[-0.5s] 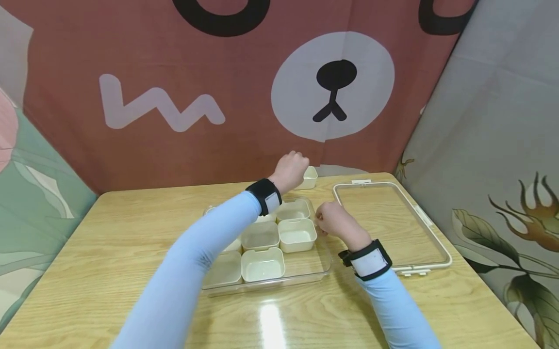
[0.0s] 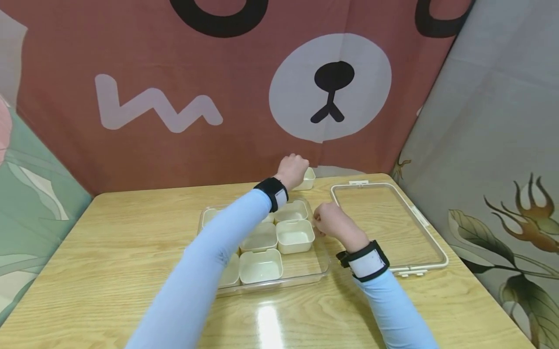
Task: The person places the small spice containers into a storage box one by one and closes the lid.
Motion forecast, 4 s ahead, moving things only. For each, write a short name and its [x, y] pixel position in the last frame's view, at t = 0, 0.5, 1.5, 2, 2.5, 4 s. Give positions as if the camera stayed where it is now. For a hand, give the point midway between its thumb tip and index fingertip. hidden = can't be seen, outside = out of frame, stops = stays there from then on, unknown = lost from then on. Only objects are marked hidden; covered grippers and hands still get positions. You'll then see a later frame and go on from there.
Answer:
left hand: [304, 171] [303, 174] [302, 177] [305, 173] [303, 174] [294, 197]

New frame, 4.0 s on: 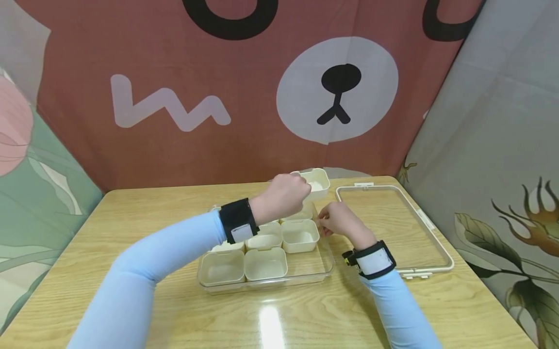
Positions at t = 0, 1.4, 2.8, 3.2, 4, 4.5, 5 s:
small cream spice container: [313, 184] [308, 237] [310, 257] [309, 258] stops
left hand: [300, 196] [292, 249] [293, 270] [295, 271] [297, 272] stops

